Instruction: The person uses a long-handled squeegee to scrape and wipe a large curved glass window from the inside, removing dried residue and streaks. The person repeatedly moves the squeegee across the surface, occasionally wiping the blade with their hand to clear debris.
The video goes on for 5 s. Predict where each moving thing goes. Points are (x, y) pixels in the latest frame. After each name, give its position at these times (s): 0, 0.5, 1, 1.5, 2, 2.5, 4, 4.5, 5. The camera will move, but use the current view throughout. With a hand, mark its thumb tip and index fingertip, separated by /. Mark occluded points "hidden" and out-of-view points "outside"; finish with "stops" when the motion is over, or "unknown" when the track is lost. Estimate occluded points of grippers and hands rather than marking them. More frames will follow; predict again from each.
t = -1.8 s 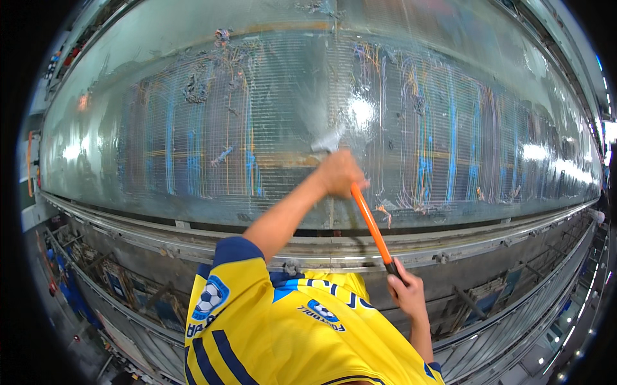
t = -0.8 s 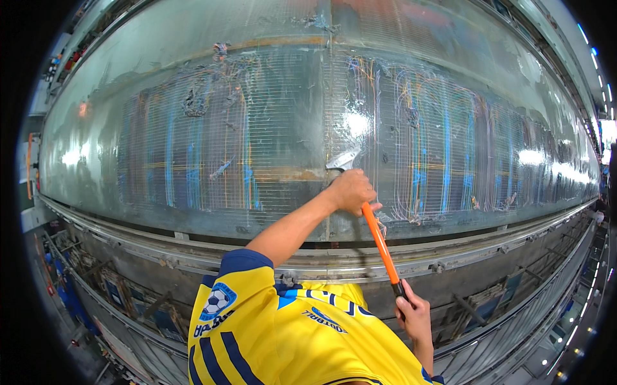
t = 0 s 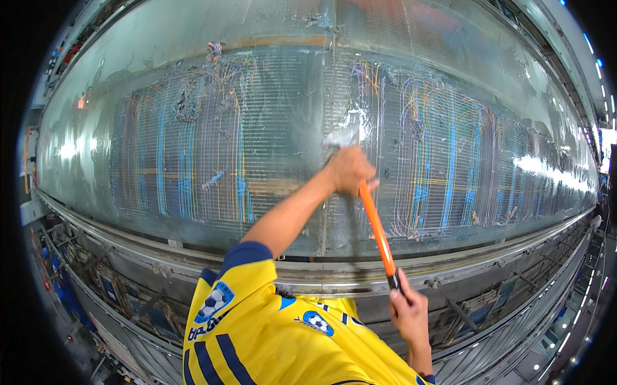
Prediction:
orange long-handled scraper: (373, 218) (373, 213) (391, 184) (372, 161) (351, 133) (372, 220) (374, 206) (387, 188) (383, 185)
left hand: (374, 185)/(355, 180) (370, 174)/(354, 171) (384, 152)/(373, 149) (363, 135)/(353, 131) (338, 108)/(327, 104) (369, 186)/(351, 185) (364, 161)/(354, 157) (371, 148)/(362, 144) (367, 147)/(360, 142)
right hand: (391, 297)/(396, 276) (393, 286)/(398, 264) (409, 266)/(414, 244) (397, 241)/(401, 218) (381, 205)/(383, 181) (399, 302)/(402, 276) (395, 286)/(402, 263) (404, 270)/(410, 247) (403, 268)/(409, 245)

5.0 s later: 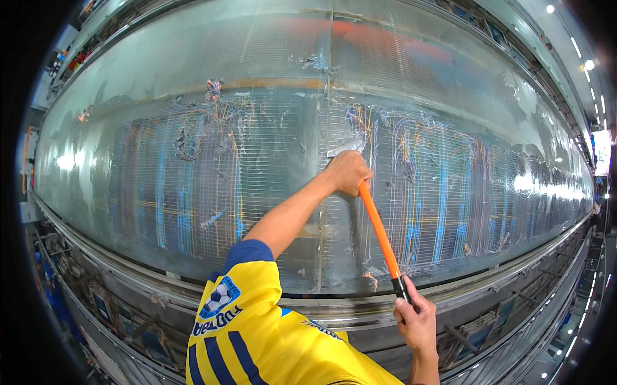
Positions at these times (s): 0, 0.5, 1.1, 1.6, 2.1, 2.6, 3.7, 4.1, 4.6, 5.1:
orange long-handled scraper: (378, 226) (376, 223) (374, 233) (384, 212) (362, 176) (381, 162) (369, 229) (447, 280) (410, 261) (431, 237)
left hand: (363, 188)/(356, 184) (362, 186)/(355, 183) (362, 194)/(353, 191) (366, 174)/(360, 170) (353, 143)/(333, 138) (376, 136)/(357, 129) (336, 183)/(333, 161) (303, 256)/(300, 235) (313, 193)/(317, 170) (368, 218)/(365, 194)
right hand: (397, 304)/(403, 281) (398, 304)/(404, 282) (397, 311)/(404, 288) (405, 288)/(411, 267) (393, 249)/(396, 227) (404, 235)/(409, 215) (391, 302)/(397, 280) (415, 327)/(420, 318) (400, 327)/(408, 308) (424, 302)/(433, 284)

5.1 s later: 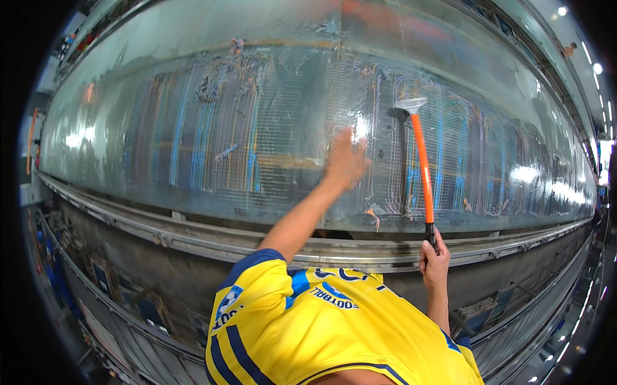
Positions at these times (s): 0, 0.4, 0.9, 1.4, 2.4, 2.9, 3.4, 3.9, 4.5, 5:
orange long-handled scraper: (426, 178) (439, 193) (431, 190) (318, 214) (257, 285) (262, 290) (273, 293) (285, 297) (278, 245) (272, 280)
left hand: (366, 161)/(363, 139) (356, 190)/(358, 170) (327, 233)/(328, 224) (303, 284)/(294, 279) (231, 337)/(228, 327) (239, 348)/(234, 341) (259, 351)/(258, 344) (270, 354)/(266, 348) (264, 312)/(263, 304) (225, 324)/(222, 308)
right hand: (423, 243)/(431, 228) (428, 253)/(435, 240) (418, 260)/(426, 243) (356, 268)/(350, 258) (268, 276)/(275, 258) (266, 276)/(278, 263) (273, 278)/(287, 260) (286, 281)/(295, 263) (274, 225)/(293, 208) (280, 258)/(302, 254)

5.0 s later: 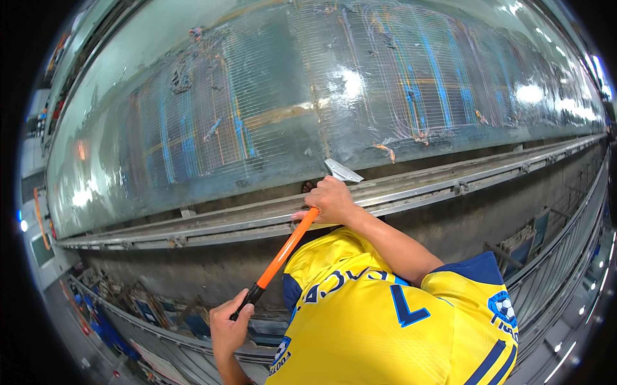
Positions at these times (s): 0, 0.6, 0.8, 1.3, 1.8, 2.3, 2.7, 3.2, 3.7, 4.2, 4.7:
orange long-handled scraper: (291, 244) (267, 210) (267, 211) (277, 216) (263, 206) (245, 151) (220, 66) (252, 192) (255, 171) (240, 66) (260, 202)
left hand: (250, 306)/(244, 290) (207, 270)/(197, 247) (205, 269)/(193, 249) (223, 274)/(215, 255) (198, 258)/(194, 235) (166, 182)/(172, 162) (152, 85)/(154, 72) (178, 229)/(182, 212) (175, 207)/(186, 186) (182, 92)/(190, 81) (188, 257)/(188, 239)
right hand: (295, 218)/(318, 209) (285, 175)/(306, 182) (288, 176)/(308, 184) (296, 179)/(317, 183) (290, 173)/(309, 180) (282, 127)/(295, 141) (266, 60)/(276, 70) (281, 166)/(304, 175) (292, 144)/(308, 157) (285, 46)/(296, 53) (282, 171)/(303, 177)

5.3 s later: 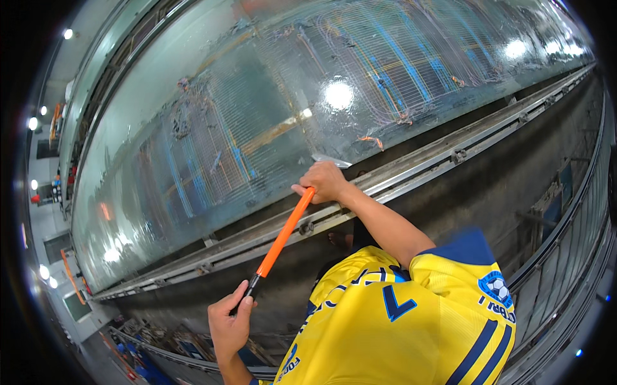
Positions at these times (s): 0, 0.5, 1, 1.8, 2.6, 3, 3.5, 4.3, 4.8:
orange long-handled scraper: (284, 235) (256, 195) (219, 129) (306, 251) (294, 236) (271, 213) (259, 192) (233, 165) (225, 122)
left hand: (248, 298)/(243, 282) (198, 239)/(194, 223) (177, 179)/(172, 169) (298, 318)/(299, 303) (268, 314)/(261, 291) (234, 288)/(226, 266) (244, 268)/(234, 250) (182, 207)/(180, 195) (214, 176)/(212, 169)
right hand: (294, 189)/(313, 189) (288, 157)/(304, 166) (246, 93)/(257, 96) (298, 195)/(316, 192) (295, 187)/(317, 187) (280, 163)/(300, 165) (263, 146)/(280, 142) (266, 128)/(284, 131) (232, 93)/(231, 90)

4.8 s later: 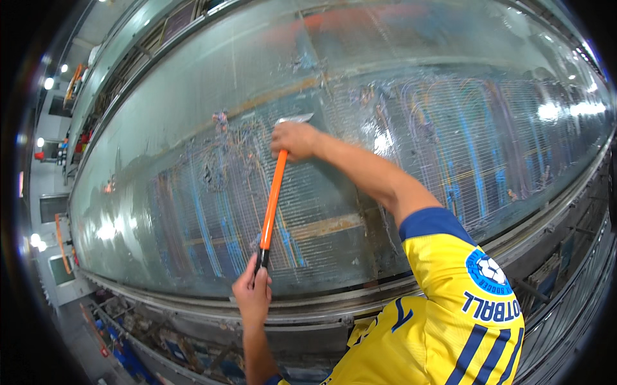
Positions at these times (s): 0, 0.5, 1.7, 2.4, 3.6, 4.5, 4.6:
orange long-handled scraper: (273, 200) (252, 254) (252, 283) (241, 285) (260, 272) (385, 328) (383, 327)
left hand: (262, 270)/(256, 255) (288, 311)/(270, 306) (292, 324)/(283, 316) (273, 326)/(274, 325) (278, 322)/(277, 314) (364, 290)/(349, 291) (364, 288)/(348, 291)
right hand: (280, 157)/(279, 152) (467, 133)/(481, 121) (346, 265)/(335, 249) (277, 215)/(283, 189) (287, 309)/(291, 299) (418, 381)/(420, 360) (420, 380)/(424, 357)

